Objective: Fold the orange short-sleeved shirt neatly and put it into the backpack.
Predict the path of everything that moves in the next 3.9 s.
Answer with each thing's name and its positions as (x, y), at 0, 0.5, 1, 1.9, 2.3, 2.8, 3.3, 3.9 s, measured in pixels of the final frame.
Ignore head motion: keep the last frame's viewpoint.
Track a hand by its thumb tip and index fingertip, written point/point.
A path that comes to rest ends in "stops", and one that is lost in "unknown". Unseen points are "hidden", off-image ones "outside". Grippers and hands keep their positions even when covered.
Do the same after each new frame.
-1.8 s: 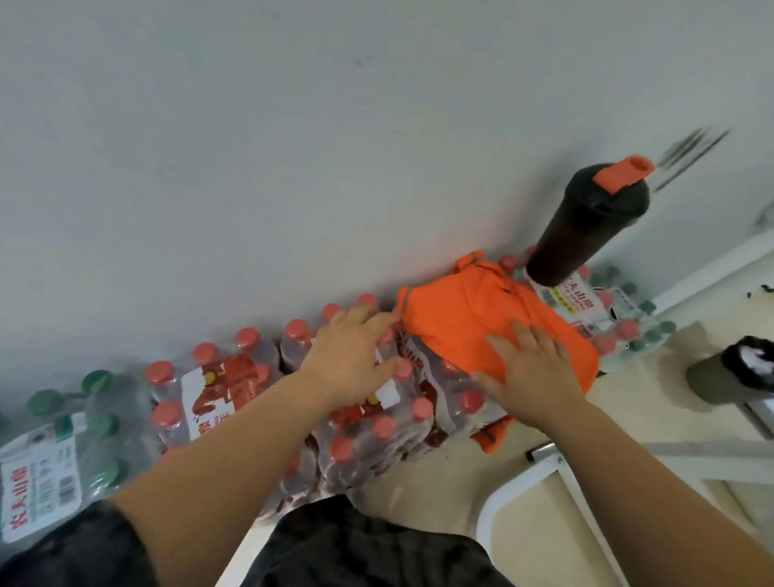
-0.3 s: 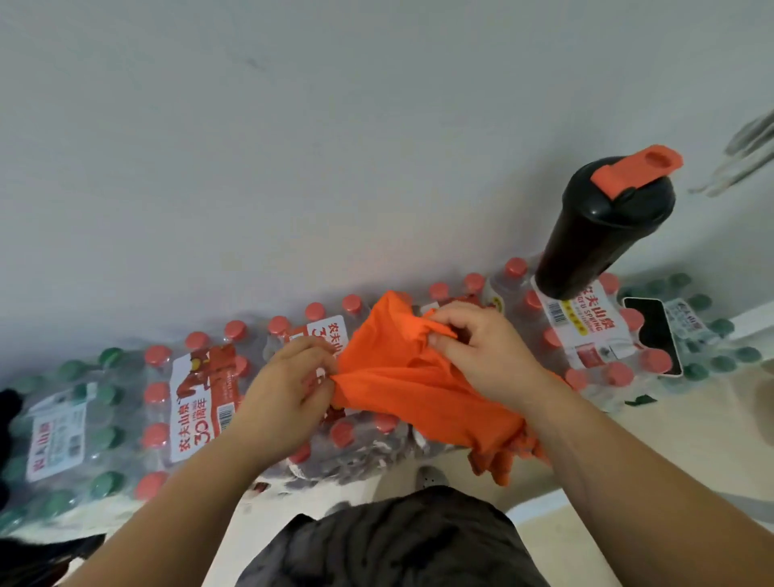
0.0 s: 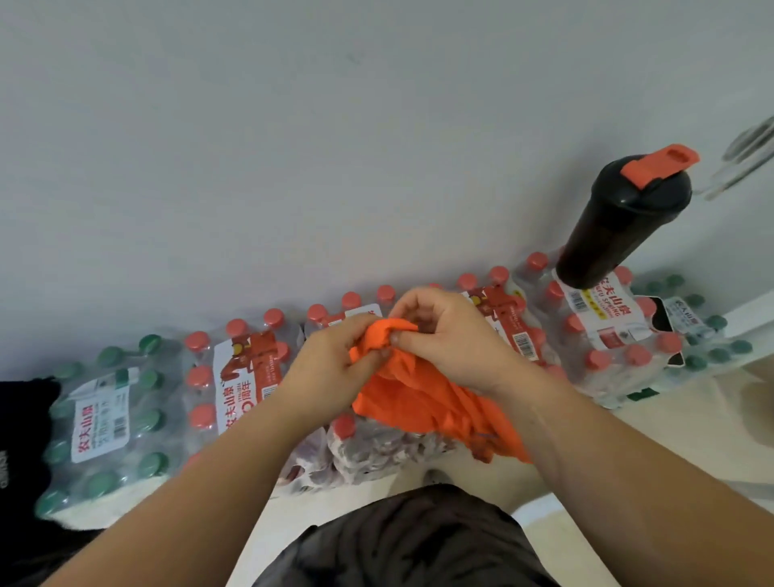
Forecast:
orange short-sleeved shirt: (423, 393) (279, 423) (210, 429) (168, 399) (191, 441) (270, 412) (294, 484) outside
left hand: (388, 347)/(399, 326) (237, 318)/(241, 324) (201, 445)/(195, 406) (128, 307)/(104, 296) (97, 396)/(115, 333) (106, 425)/(82, 405) (240, 434)/(238, 435) outside
right hand: (389, 338)/(389, 323) (348, 448)/(346, 435) (240, 336)/(219, 344) (272, 386)/(252, 399) (247, 411)/(251, 363) (408, 354)/(352, 320) (317, 372)/(260, 335) (394, 499)/(395, 489)

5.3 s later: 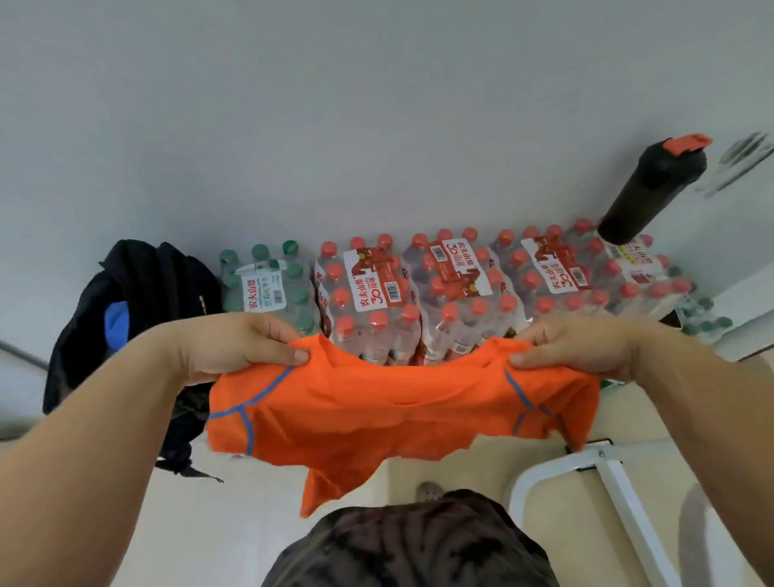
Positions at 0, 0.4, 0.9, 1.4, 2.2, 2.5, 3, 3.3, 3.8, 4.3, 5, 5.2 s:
orange short-sleeved shirt: (393, 405) (388, 382) (403, 314) (412, 288) (397, 284) (411, 277) (408, 282) (416, 272) (415, 273) (412, 273) (414, 281) (409, 282)
left hand: (305, 360)/(314, 375) (307, 312)/(291, 335) (323, 260)/(314, 284) (338, 229)/(321, 243) (322, 232)/(303, 243) (402, 250)/(395, 239) (479, 279)/(453, 239) (477, 265)/(452, 232) (482, 252)/(453, 226) (487, 280)/(454, 238) (380, 262)/(355, 246) (309, 271)/(283, 264)
right hand: (504, 358)/(500, 373) (478, 310)/(479, 326) (474, 248)/(472, 257) (455, 220)/(460, 227) (414, 266)/(428, 231) (424, 245)/(432, 226) (490, 267)/(486, 246) (496, 234)/(511, 238) (511, 232)/(511, 230) (500, 227)/(496, 215) (439, 256)/(448, 230) (408, 258)/(415, 229)

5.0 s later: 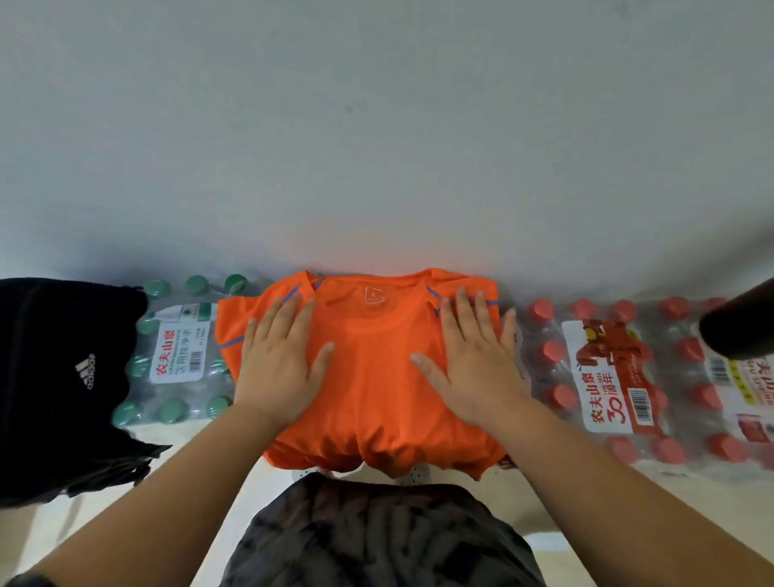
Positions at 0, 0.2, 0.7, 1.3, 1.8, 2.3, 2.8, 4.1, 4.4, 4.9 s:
orange short-sleeved shirt: (375, 375) (369, 374) (371, 367) (358, 364) (362, 366) (362, 367) (365, 367) (382, 371) (383, 370) (379, 380)
left hand: (329, 342)/(308, 305) (232, 340)/(212, 315) (250, 323)/(234, 325) (218, 327)/(208, 329) (203, 299)/(216, 302) (204, 323)/(213, 314) (202, 328)/(216, 312) (306, 303)/(292, 296) (296, 306)/(282, 297) (278, 322)/(273, 313)
right hand: (414, 351)/(447, 297) (361, 354)/(394, 295) (277, 389)/(303, 329) (263, 380)/(289, 318) (269, 383)/(292, 319) (270, 378)/(291, 316) (272, 378)/(293, 316) (464, 302)/(474, 281) (464, 303)/(466, 299) (478, 327)/(476, 318)

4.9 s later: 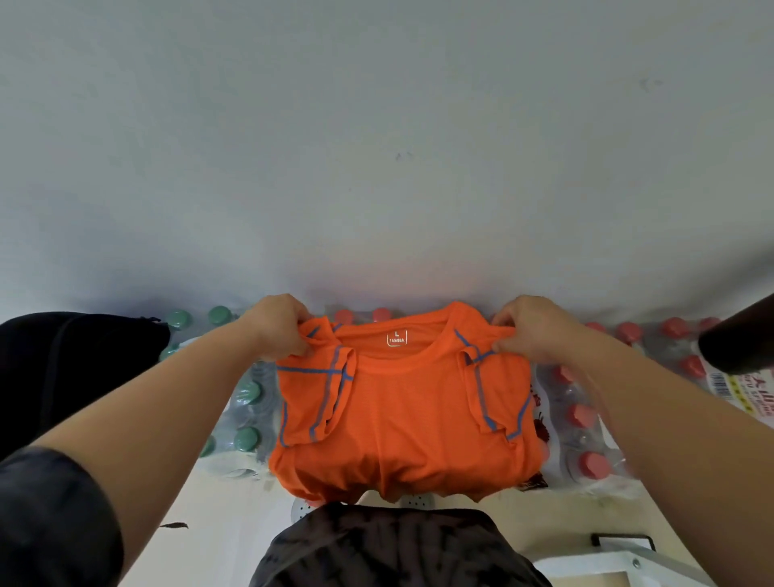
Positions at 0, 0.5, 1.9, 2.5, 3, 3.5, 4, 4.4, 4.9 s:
orange short-sleeved shirt: (405, 405) (400, 399) (402, 423) (398, 415) (399, 422) (400, 421) (411, 397) (411, 415) (412, 416)
left hand: (303, 351)/(297, 342) (294, 314)/(291, 311) (302, 370)/(303, 358) (289, 357)/(292, 348) (316, 371)/(305, 361) (321, 372)/(319, 361) (303, 330)/(303, 318) (333, 406)/(309, 397) (336, 377)/(323, 352)
right hand: (496, 350)/(494, 342) (515, 323)/(511, 312) (486, 376)/(494, 356) (506, 364)/(506, 347) (477, 362)/(484, 342) (473, 374)/(478, 357) (503, 335)/(502, 315) (494, 402)/(501, 385) (469, 369)/(467, 329)

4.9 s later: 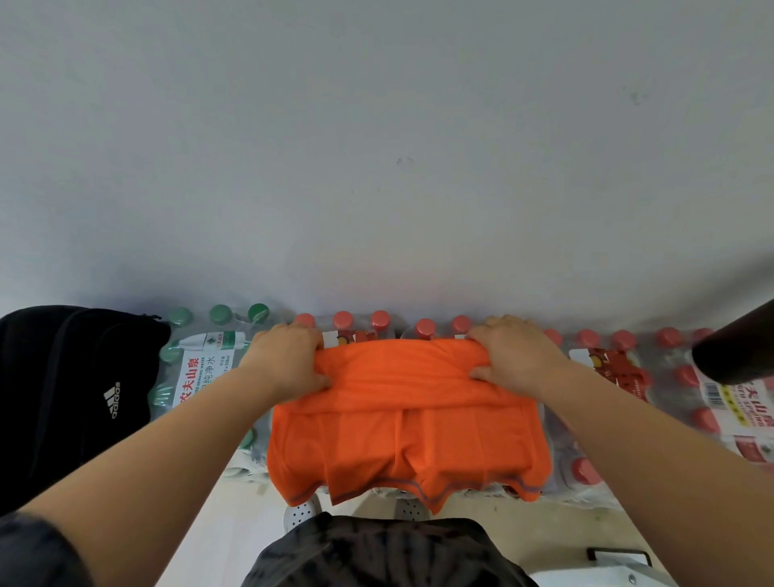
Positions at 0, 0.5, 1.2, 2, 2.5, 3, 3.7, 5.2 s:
orange short-sleeved shirt: (408, 418) (408, 403) (406, 396) (407, 386) (407, 385) (408, 398) (397, 400) (500, 389)
left hand: (333, 377)/(321, 352) (317, 347)/(310, 334) (326, 396)/(308, 392) (303, 384)/(315, 339) (326, 366)/(333, 347) (340, 406)/(315, 411) (328, 396)/(307, 383) (537, 383)/(545, 338)
right hand: (465, 372)/(464, 333) (476, 347)/(482, 331) (482, 387)/(496, 374) (489, 374)/(499, 354) (479, 381)/(480, 354) (465, 400)/(495, 398) (426, 400)/(450, 341) (564, 398)/(553, 361)

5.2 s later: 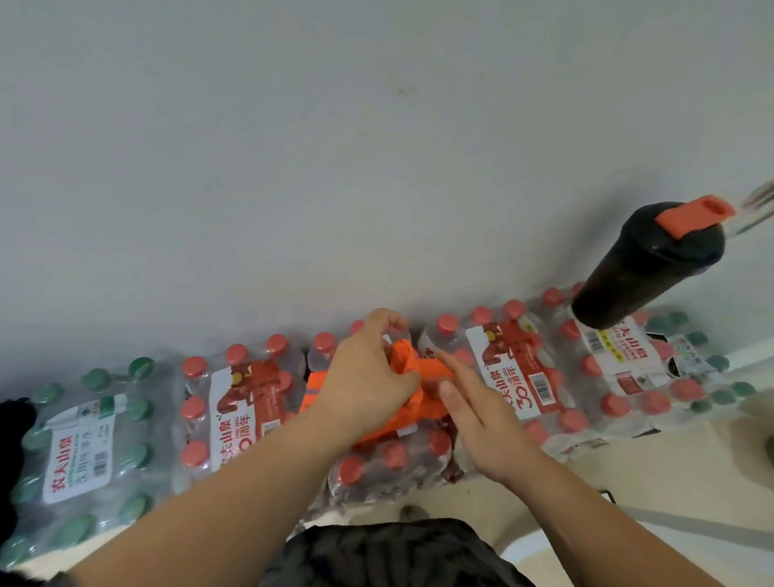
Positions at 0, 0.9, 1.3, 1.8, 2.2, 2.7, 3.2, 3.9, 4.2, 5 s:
orange short-sleeved shirt: (381, 390) (394, 389) (389, 396) (385, 394) (325, 396) (353, 390) (364, 392) (371, 394) (370, 394) (211, 459)
left hand: (413, 375)/(411, 329) (423, 402)/(409, 354) (350, 395)/(317, 359) (348, 391)/(335, 389) (284, 395)/(268, 375) (347, 391)/(353, 361) (339, 388)/(340, 355) (394, 431)/(374, 366) (362, 400)/(362, 353) (219, 468)/(202, 422)
right hand: (441, 383)/(432, 349) (436, 439)/(427, 375) (416, 440)/(401, 382) (419, 443)/(399, 389) (355, 456)/(340, 395) (374, 414)/(357, 378) (393, 442)/(376, 402) (416, 429)/(389, 374) (406, 419)/(388, 372) (226, 466)/(222, 431)

